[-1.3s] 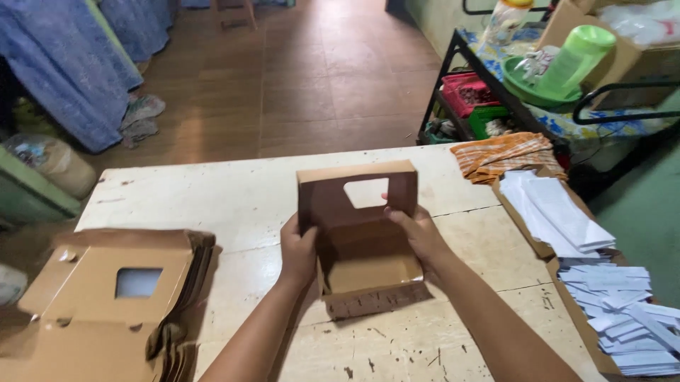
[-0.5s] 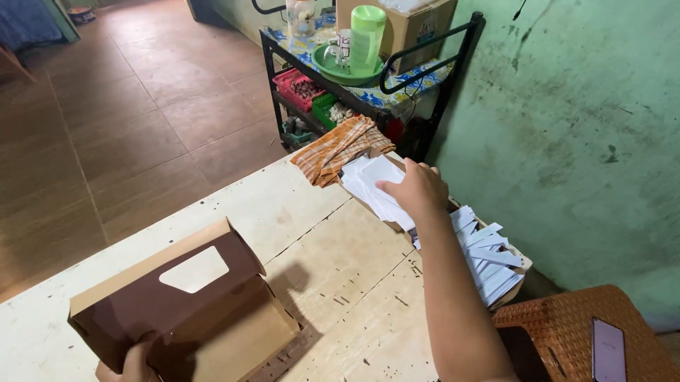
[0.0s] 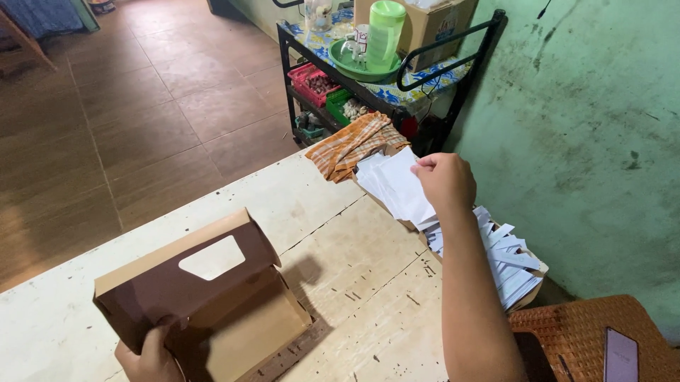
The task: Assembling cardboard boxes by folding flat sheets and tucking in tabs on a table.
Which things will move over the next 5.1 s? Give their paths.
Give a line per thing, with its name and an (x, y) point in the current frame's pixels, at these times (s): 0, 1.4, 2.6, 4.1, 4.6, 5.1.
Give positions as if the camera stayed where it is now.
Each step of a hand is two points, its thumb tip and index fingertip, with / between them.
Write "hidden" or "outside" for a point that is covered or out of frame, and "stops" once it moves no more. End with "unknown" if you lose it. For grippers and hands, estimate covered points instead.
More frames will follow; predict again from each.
brown cardboard box with window: (204, 302) (236, 300) (199, 295) (201, 280) (201, 261) (215, 267)
white paper liner sheet: (408, 186) (228, 353) (237, 321) (214, 310) (207, 298) hidden
small white paper strip: hidden hidden (498, 258) (236, 277) (227, 271) hidden
left hand: (166, 324)/(142, 322) (177, 318)/(178, 322) (164, 313)/(133, 312) (156, 312)/(156, 315) (146, 303)/(125, 284) (210, 318)/(156, 275)
right hand: (413, 168)/(418, 169) (234, 355)/(243, 355) (503, 268)/(493, 255) (244, 315)/(253, 250) (271, 279)/(262, 214) (271, 266)/(258, 224)

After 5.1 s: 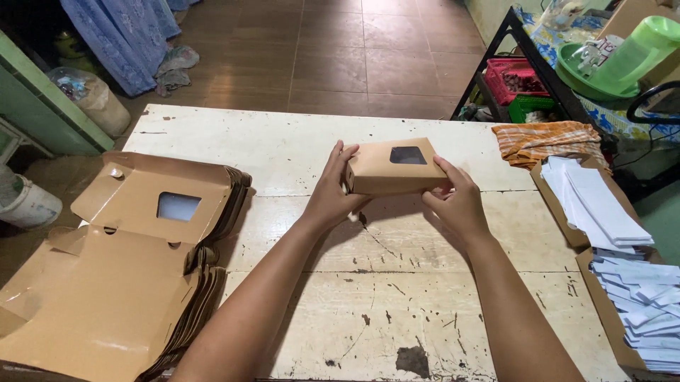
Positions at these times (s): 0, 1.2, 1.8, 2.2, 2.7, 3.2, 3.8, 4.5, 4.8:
brown cardboard box with window: (393, 168) (416, 174) (417, 176) (416, 176) (415, 176) (416, 177) (402, 180) (397, 191) (394, 196)
left hand: (377, 199)/(359, 147) (370, 196)/(361, 145) (367, 196)/(367, 152) (356, 190)/(368, 157) (363, 188)/(366, 159) (371, 198)/(365, 155) (375, 188)/(355, 150) (356, 197)/(367, 163) (356, 197)/(366, 162)
right hand: (428, 196)/(437, 157) (400, 205)/(405, 168) (383, 207)/(394, 168) (386, 209)/(393, 171) (382, 206)/(391, 173) (380, 204)/(391, 173) (419, 180)/(428, 155) (434, 186)/(437, 165) (430, 191)/(435, 168)

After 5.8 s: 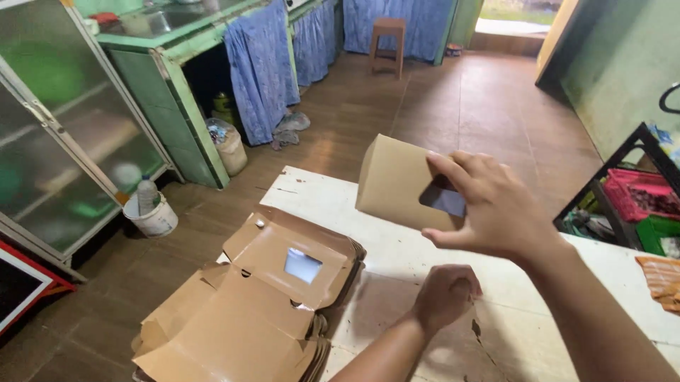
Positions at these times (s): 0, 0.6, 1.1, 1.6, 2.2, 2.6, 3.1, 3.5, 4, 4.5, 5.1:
brown cardboard box with window: (409, 186) (370, 200) stops
flat cardboard box blank: (257, 297) (257, 297) (257, 297) (257, 297) (257, 297) (261, 302) (278, 318) (221, 283) (512, 342) (499, 357) (504, 337)
left hand: (461, 288)/(477, 297) (466, 280)/(454, 290) (472, 292)/(482, 306) (491, 319)/(495, 322) (350, 256)/(376, 240) (323, 251)/(331, 230) (280, 224)/(283, 212) (220, 129)/(222, 128) (407, 240)/(428, 188) outside/(543, 303) (548, 361)/(526, 302)
right hand: (428, 236)/(430, 159) (370, 217)/(372, 179) (503, 320)/(497, 306) (505, 305)/(496, 299) (510, 307)/(498, 303) (510, 311)/(499, 308) (507, 306)/(498, 304) (519, 305)/(511, 287) (619, 297)/(611, 287) (601, 299)/(588, 304) (599, 320)/(592, 290)

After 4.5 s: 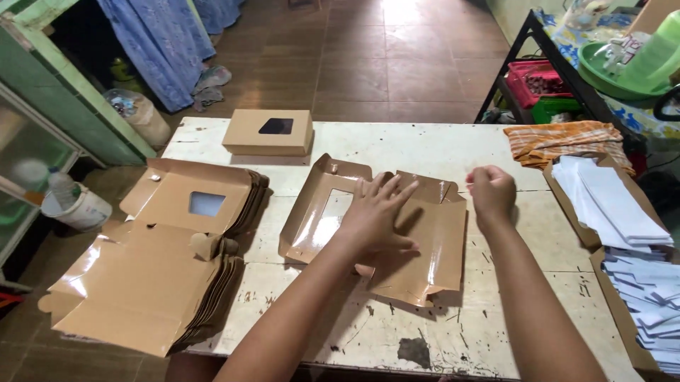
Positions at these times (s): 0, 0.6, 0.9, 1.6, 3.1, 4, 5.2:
flat cardboard box blank: (377, 233) (385, 221) (386, 221) (387, 223) (387, 238) (391, 237) (394, 236)
left hand: (417, 252)/(418, 185) (422, 229)/(411, 189) (420, 227)/(412, 191) (421, 225)/(411, 191) (388, 196)/(391, 182) (381, 204)/(391, 182) (382, 205)/(393, 183)
right hand: (473, 173)/(466, 180) (462, 188)/(459, 166) (472, 191)/(456, 189) (459, 195)/(454, 209) (429, 206)/(440, 209) (432, 232)/(427, 228) (458, 212)/(442, 193)

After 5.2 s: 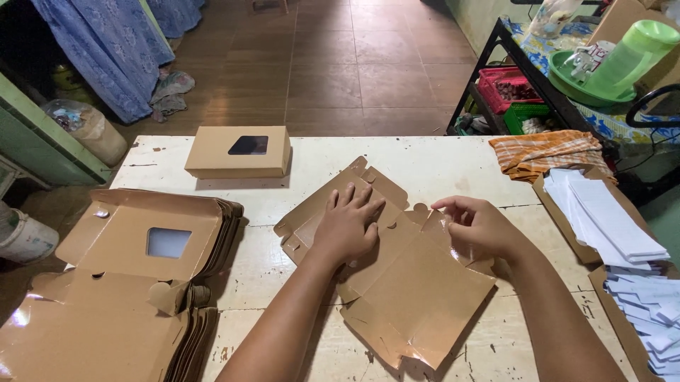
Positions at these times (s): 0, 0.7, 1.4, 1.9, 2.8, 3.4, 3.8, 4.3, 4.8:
flat cardboard box blank: (388, 260) (397, 267) (400, 268) (398, 267) (402, 267) (402, 273) stops
left hand: (374, 228)/(383, 202) (388, 235)/(387, 196) (390, 235)/(392, 207) (390, 234)/(392, 208) (394, 240)/(385, 190) (400, 247)/(394, 189) (400, 246)/(395, 193) (402, 247)/(400, 207) (400, 242)/(401, 201)
right hand: (454, 231)/(435, 210) (444, 214)/(430, 221) (430, 226)/(417, 231) (425, 232)/(415, 230) (441, 229)/(430, 197) (429, 222)/(414, 214) (425, 224)/(412, 216) (425, 224)/(414, 216) (440, 224)/(428, 202)

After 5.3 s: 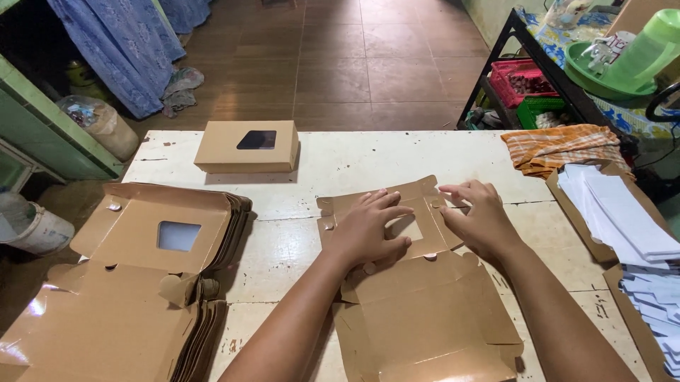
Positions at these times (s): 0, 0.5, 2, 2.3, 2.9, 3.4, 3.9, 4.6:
left hand: (409, 242)/(412, 214) (411, 249)/(418, 220) (414, 242)/(422, 224) (363, 195)/(356, 172) (381, 207)/(378, 173) (385, 215)/(385, 179) (359, 202)/(371, 177) (371, 211)/(377, 217)
right hand: (440, 212)/(438, 194) (432, 219)/(425, 200) (451, 209)/(445, 190) (457, 208)/(452, 195) (460, 205)/(451, 191) (418, 231)/(412, 195) (412, 237)/(414, 196) (415, 232)/(409, 207)

